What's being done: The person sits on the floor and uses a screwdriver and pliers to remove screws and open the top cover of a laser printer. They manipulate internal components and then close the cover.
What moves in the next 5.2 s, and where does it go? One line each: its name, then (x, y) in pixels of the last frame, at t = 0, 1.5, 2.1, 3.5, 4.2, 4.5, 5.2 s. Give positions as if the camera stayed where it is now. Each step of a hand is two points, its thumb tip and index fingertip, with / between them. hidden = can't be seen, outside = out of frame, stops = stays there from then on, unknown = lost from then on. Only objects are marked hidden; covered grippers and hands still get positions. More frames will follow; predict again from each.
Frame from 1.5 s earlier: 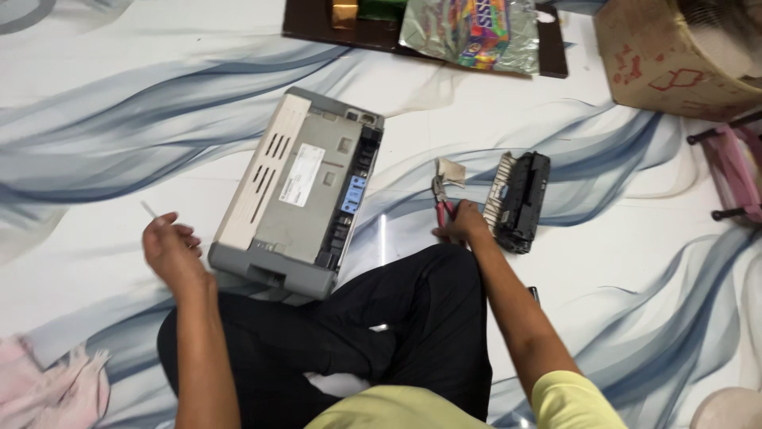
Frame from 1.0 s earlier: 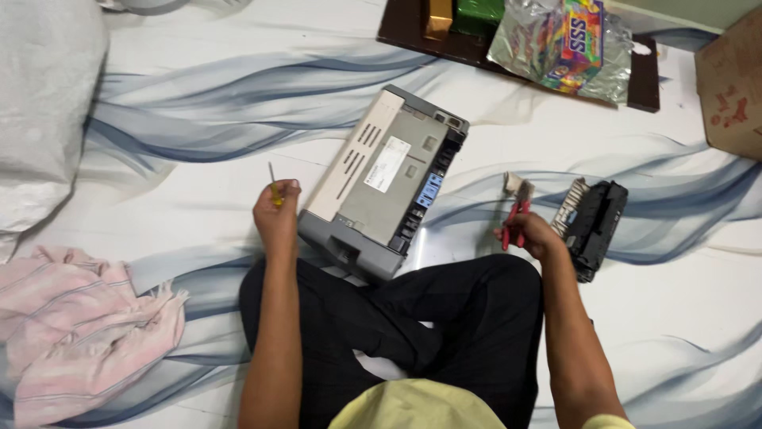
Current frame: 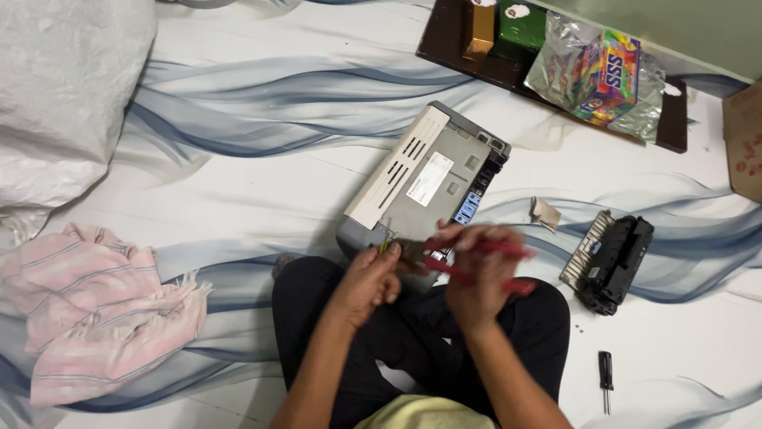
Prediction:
beige and grey laser printer: (426, 191) (427, 204) (430, 204) (423, 202) (428, 176) (443, 178) (449, 186)
red-handled pliers: (458, 260) (415, 197) (414, 202) (488, 282) (486, 259) (548, 241) (558, 230)
yellow-handled screwdriver: (386, 243) (364, 181) (366, 180) (362, 188) (366, 189) (398, 218) (368, 236)
left hand: (398, 248)/(404, 259) (372, 179)/(376, 188) (374, 179)/(377, 190) (380, 195)/(375, 197) (391, 188)/(387, 194) (424, 215)/(413, 222) (359, 221)/(368, 219)
right hand: (498, 254)/(486, 233) (479, 213)/(473, 205) (449, 211)/(451, 203) (479, 268)/(471, 268) (458, 265)/(482, 252) (527, 231)/(545, 231) (544, 196)/(563, 200)

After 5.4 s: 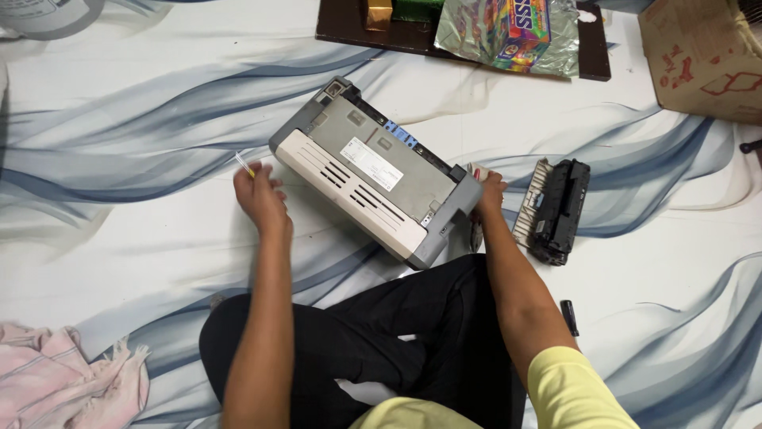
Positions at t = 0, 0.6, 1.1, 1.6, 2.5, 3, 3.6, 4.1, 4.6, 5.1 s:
beige and grey laser printer: (375, 172) (378, 172) (374, 160) (356, 170) (363, 203) (356, 206) (353, 213) stops
yellow-handled screwdriver: (249, 170) (291, 201) hidden hidden (259, 208) (254, 211) (243, 179) (241, 178) (248, 185) (248, 186)
left hand: (266, 169)/(260, 165) (308, 184)/(296, 158) (310, 179)/(288, 160) (293, 171)/(264, 179) (304, 214)/(267, 225) (292, 209)/(262, 224) (254, 174)/(265, 173) (246, 174)/(261, 174) (268, 178)/(260, 167) (269, 180)/(263, 168)
right hand: (467, 175)/(494, 170) (456, 266)/(482, 221) (419, 246)/(462, 205) (453, 142)/(446, 141) (442, 139)/(434, 151) (419, 153)/(437, 132) (405, 234)/(405, 220) (398, 232)/(395, 222) (399, 234)/(392, 224) (411, 236)/(396, 226)

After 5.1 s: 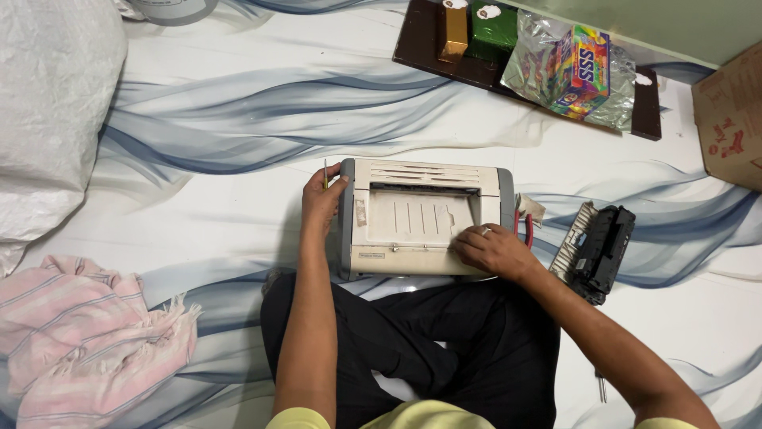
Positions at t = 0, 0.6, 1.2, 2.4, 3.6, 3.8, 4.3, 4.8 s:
yellow-handled screwdriver: (326, 180) (327, 181) (322, 170) (326, 189) (414, 207) (401, 199) (390, 193) (390, 196)
left hand: (347, 178)/(341, 167) (347, 181)/(342, 170) (339, 177)/(335, 159) (322, 173)/(336, 160) (344, 187)/(341, 155) (355, 197)/(350, 164) stops
right hand: (464, 253)/(452, 241) (488, 201)/(487, 193) (486, 246)/(487, 206) (508, 129)/(498, 133) (422, 211)/(427, 194) (406, 203)/(415, 188) (396, 199)/(410, 187) (395, 201)/(409, 190)

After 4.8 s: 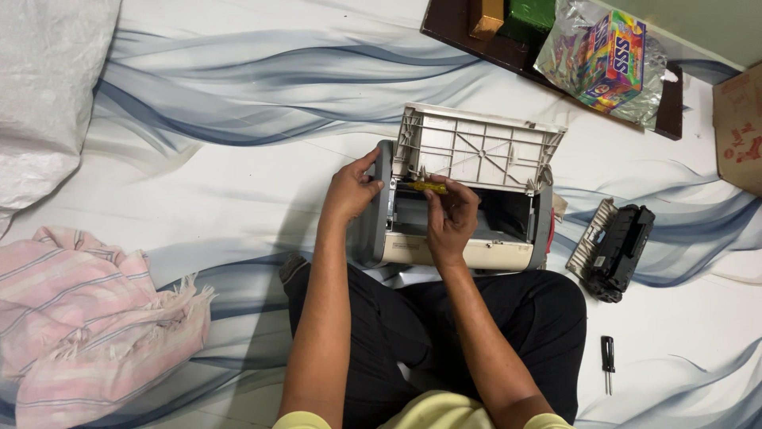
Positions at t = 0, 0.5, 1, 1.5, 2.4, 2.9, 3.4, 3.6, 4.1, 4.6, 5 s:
yellow-handled screwdriver: (425, 186) (614, 250) (561, 293) (550, 307) hidden hidden hidden hidden hidden hidden hidden
black-handled screwdriver: (607, 361) (607, 361) (607, 361) (637, 333) (415, 171) (401, 171) (396, 171) (397, 171) (388, 165) (382, 164) (382, 160)
left hand: (383, 185)/(375, 148) (379, 182)/(360, 150) (449, 244)/(436, 222) (391, 214)/(371, 189) (393, 204)/(352, 148) stops
right hand: (430, 192)/(448, 182) (624, 243)/(641, 235) (560, 296)/(573, 287) (625, 322)/(637, 318) (422, 181)/(438, 162) (414, 180)/(429, 163) (411, 180)/(423, 163) (411, 179)/(424, 161) (404, 175)/(405, 154) (382, 167)/(395, 156) (383, 156)/(398, 150)

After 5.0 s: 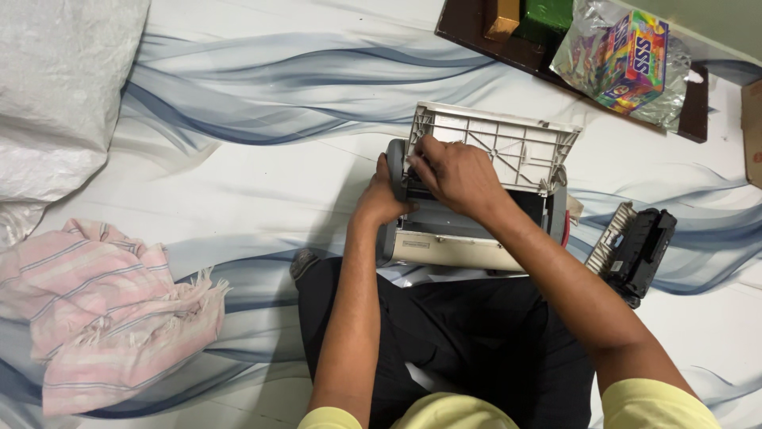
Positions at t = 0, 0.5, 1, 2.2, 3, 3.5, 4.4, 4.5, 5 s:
black-handled screwdriver: (414, 164) (417, 162) (429, 157) (424, 152) (422, 147) (419, 150) (418, 154) (422, 147) (449, 149)
left hand: (416, 209)/(376, 154) (417, 203)/(382, 146) (407, 167)/(416, 156) (415, 164)/(419, 153) (409, 165)/(414, 151) (403, 160)/(404, 147) (412, 169)/(415, 155) (406, 166)/(409, 154) (393, 180)/(391, 161)
right hand: (412, 161)/(426, 154) (415, 170)/(423, 158) (420, 160)/(428, 142) (414, 143)/(433, 141) (419, 153)/(427, 137) (409, 156)/(432, 137) (404, 148)/(423, 130) (403, 156)/(424, 129) (426, 158)/(440, 138)

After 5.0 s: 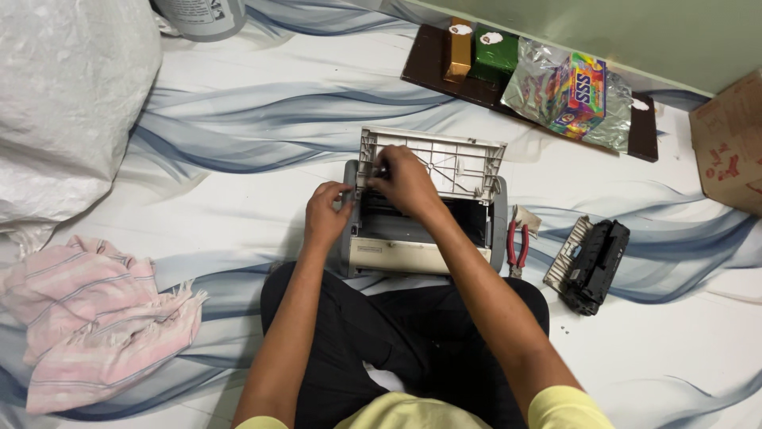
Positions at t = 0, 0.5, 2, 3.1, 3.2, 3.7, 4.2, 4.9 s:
black-handled screwdriver: (380, 170) (520, 239) (517, 247) (515, 247) (515, 247) (514, 247) (515, 247) (495, 252)
left hand: (352, 205)/(348, 188) (350, 199)/(352, 189) (347, 199)/(346, 196) (354, 198)/(349, 192) (355, 194)/(352, 188) (350, 197)/(351, 189) (349, 200)/(349, 193) (419, 238)/(422, 238)
right hand: (371, 182)/(381, 164) (539, 230)/(536, 223) (533, 238)/(526, 231) (530, 237)/(524, 229) (530, 236)/(523, 229) (529, 237)/(521, 227) (529, 237)/(523, 228) (481, 252)/(483, 240)

